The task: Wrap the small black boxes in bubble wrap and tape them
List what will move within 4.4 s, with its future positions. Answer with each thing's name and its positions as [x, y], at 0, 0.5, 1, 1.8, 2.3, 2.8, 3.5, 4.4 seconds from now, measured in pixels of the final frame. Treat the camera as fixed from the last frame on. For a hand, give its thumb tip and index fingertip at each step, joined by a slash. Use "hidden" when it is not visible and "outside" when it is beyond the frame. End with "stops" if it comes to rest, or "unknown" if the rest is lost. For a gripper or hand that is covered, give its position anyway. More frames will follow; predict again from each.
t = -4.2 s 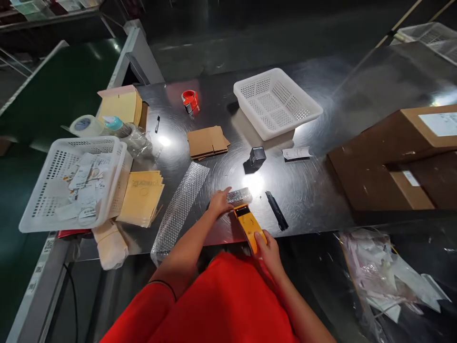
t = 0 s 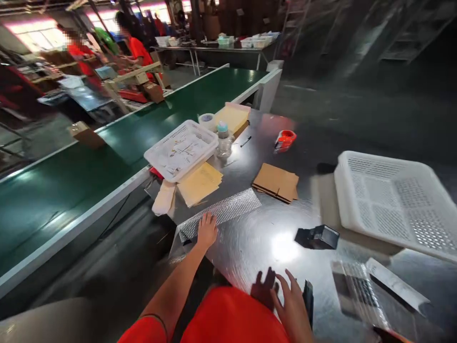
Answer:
bubble wrap strip: [218, 214] [218, 250] [230, 257] [241, 255] stops
small black box: [329, 237] [325, 238] [323, 256] [265, 254] [264, 251] [265, 251] [259, 251] [264, 252]
left hand: [215, 230]/[216, 219] [232, 264]/[238, 262] [253, 259]/[265, 255] [235, 265]/[245, 250] [237, 263]/[246, 251] [236, 267]/[247, 248] [235, 264]/[247, 248] [259, 262]/[258, 242]
right hand: [273, 287]/[273, 276] [318, 237]/[344, 239] [322, 255]/[339, 257] [266, 253]/[269, 245] [265, 249]/[268, 244] [267, 250]/[269, 243] [262, 251]/[263, 244] [283, 248]/[285, 247]

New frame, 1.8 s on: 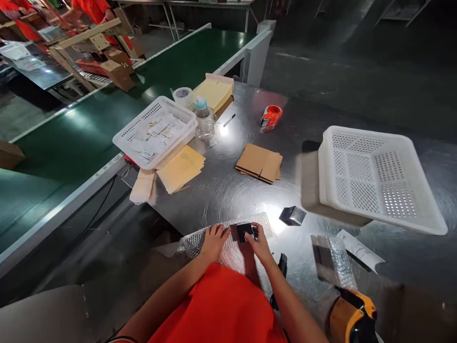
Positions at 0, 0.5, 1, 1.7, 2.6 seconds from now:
left hand: [218, 245]/[228, 230] [220, 243]/[229, 231] [219, 246]/[230, 228] [218, 244]/[230, 228] [241, 240]/[241, 221]
right hand: [247, 232]/[251, 224] [246, 228]/[250, 223] [248, 229]/[251, 222] [244, 230]/[246, 223] [265, 225]/[267, 224]

